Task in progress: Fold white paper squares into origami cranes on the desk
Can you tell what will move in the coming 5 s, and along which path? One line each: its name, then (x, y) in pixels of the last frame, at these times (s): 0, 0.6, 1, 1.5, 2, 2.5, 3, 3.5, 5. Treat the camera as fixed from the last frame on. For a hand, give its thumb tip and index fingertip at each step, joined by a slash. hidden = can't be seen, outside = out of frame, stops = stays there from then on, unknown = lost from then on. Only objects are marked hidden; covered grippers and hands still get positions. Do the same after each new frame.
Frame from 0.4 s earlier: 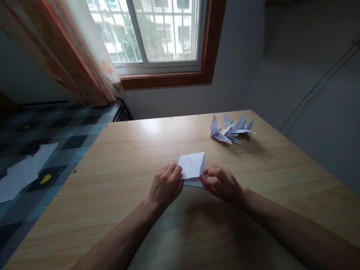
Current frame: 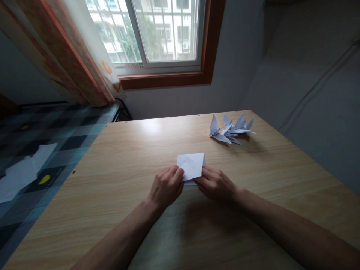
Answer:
white folded origami paper: (191, 167) (191, 167) (190, 166) (191, 165) (191, 165) (192, 165) (192, 167) (190, 166) (202, 164)
left hand: (181, 177)/(180, 184) (185, 178)/(183, 184) (180, 177)/(184, 183) (187, 180)/(191, 178) (184, 184)/(187, 175) (185, 177)/(184, 174) (186, 175)/(189, 162) (179, 168)/(180, 163) (185, 183)/(193, 185)
right hand: (198, 179)/(198, 185) (195, 181)/(189, 181) (194, 180)/(184, 177) (195, 180)/(187, 179) (197, 179)/(190, 179) (204, 176)/(197, 179) (202, 184)/(197, 182) (201, 187)/(189, 187) (210, 173)/(210, 180)

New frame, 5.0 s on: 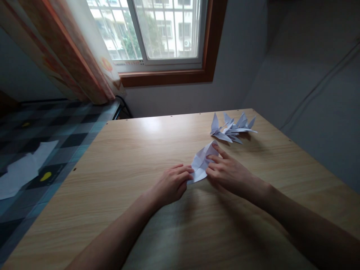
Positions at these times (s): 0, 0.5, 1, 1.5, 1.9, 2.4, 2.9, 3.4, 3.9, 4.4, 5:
white folded origami paper: (202, 163) (200, 160) (200, 161) (195, 170) (197, 167) (193, 164) (194, 169) (192, 170) (192, 169) (194, 169) (195, 177)
left hand: (185, 181)/(193, 183) (191, 181)/(198, 175) (195, 191)/(199, 180) (188, 178)/(189, 176) (189, 178)/(194, 170) (191, 180)/(190, 172) (189, 179)/(193, 166) (190, 185)/(188, 171) (187, 176)/(186, 179) (190, 181)/(187, 180) (194, 187)/(186, 176)
right hand: (210, 171)/(210, 179) (204, 162)/(203, 165) (205, 158)/(204, 158) (201, 176)/(196, 171) (192, 198)/(195, 188) (198, 184)/(197, 181) (208, 175)/(205, 176) (200, 179)/(200, 178) (201, 175)/(204, 180) (197, 179)/(197, 163) (207, 173)/(198, 169)

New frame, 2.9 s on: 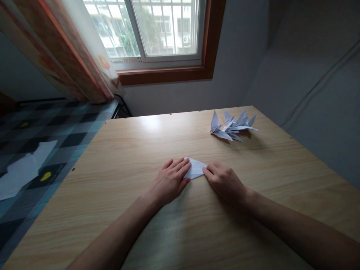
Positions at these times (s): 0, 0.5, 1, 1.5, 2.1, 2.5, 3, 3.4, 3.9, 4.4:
white folded origami paper: (194, 168) (192, 169) (191, 168) (193, 168) (195, 176) (197, 177) (195, 182) (193, 179) (191, 177) (195, 174)
left hand: (189, 178)/(192, 165) (190, 184)/(188, 170) (187, 176)/(185, 178) (190, 180)/(186, 179) (194, 186)/(186, 175) (195, 190)/(188, 176) (187, 175)/(186, 179) (185, 171)/(181, 175) (183, 170)/(180, 168) (185, 167)/(179, 158)
right hand: (208, 174)/(205, 175) (200, 178)/(200, 177) (201, 174)/(203, 178) (196, 178)/(197, 162) (207, 172)/(198, 168) (204, 170)/(197, 167) (201, 169)/(198, 168) (200, 170)/(197, 166) (200, 168)/(200, 170) (199, 164)/(205, 161)

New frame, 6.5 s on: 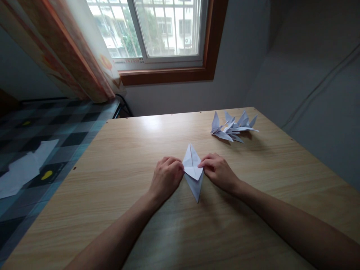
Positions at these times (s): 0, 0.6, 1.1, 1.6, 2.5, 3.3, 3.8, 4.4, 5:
left hand: (182, 170)/(183, 171) (188, 175)/(185, 168) (182, 169)/(177, 164) (195, 187)/(195, 180) (188, 174)/(185, 178) (188, 181)/(191, 177) (190, 180)/(194, 176) stops
right hand: (204, 167)/(198, 169) (199, 176)/(202, 177) (198, 179)/(190, 173) (196, 178)/(191, 162) (199, 174)/(201, 178) (206, 180)/(207, 188) (201, 167)/(193, 159) (198, 172)/(191, 172) (203, 169)/(201, 169)

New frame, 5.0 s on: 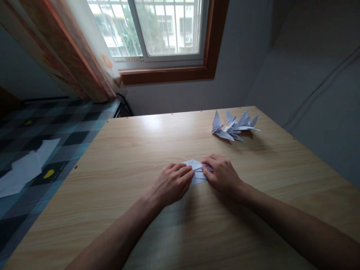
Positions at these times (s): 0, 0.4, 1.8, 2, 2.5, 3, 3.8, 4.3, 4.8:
left hand: (191, 180)/(196, 176) (192, 180)/(195, 176) (191, 176)/(187, 179) (192, 182)/(190, 182) (187, 177)/(193, 173) (195, 187)/(192, 180) (190, 177)/(194, 175) (189, 183)/(194, 181) (192, 183)/(196, 180)
right hand: (204, 168)/(202, 168) (203, 168)/(200, 159) (200, 179)/(195, 168) (196, 179)/(193, 170) (200, 174)/(196, 172) (198, 183)/(201, 178) (199, 177)/(198, 178) (205, 179)/(209, 187) (200, 168)/(193, 161)

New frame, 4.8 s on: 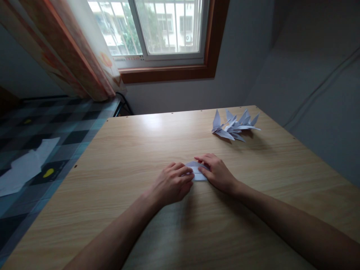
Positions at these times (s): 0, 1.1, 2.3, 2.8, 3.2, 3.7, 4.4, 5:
white folded origami paper: (196, 172) (197, 174) (191, 165) (191, 164) (189, 160) (182, 159) (182, 161) (185, 165)
left hand: (191, 182)/(196, 179) (194, 180)/(193, 180) (190, 167)/(182, 163) (192, 166)/(183, 164) (191, 167)/(191, 170) unknown
right hand: (200, 167)/(193, 160) (212, 179)/(209, 182) (192, 166)/(196, 166) (190, 167)/(196, 165) (195, 170)/(193, 167) (194, 174)/(187, 173) (193, 172)/(186, 158) (196, 165)/(195, 166)

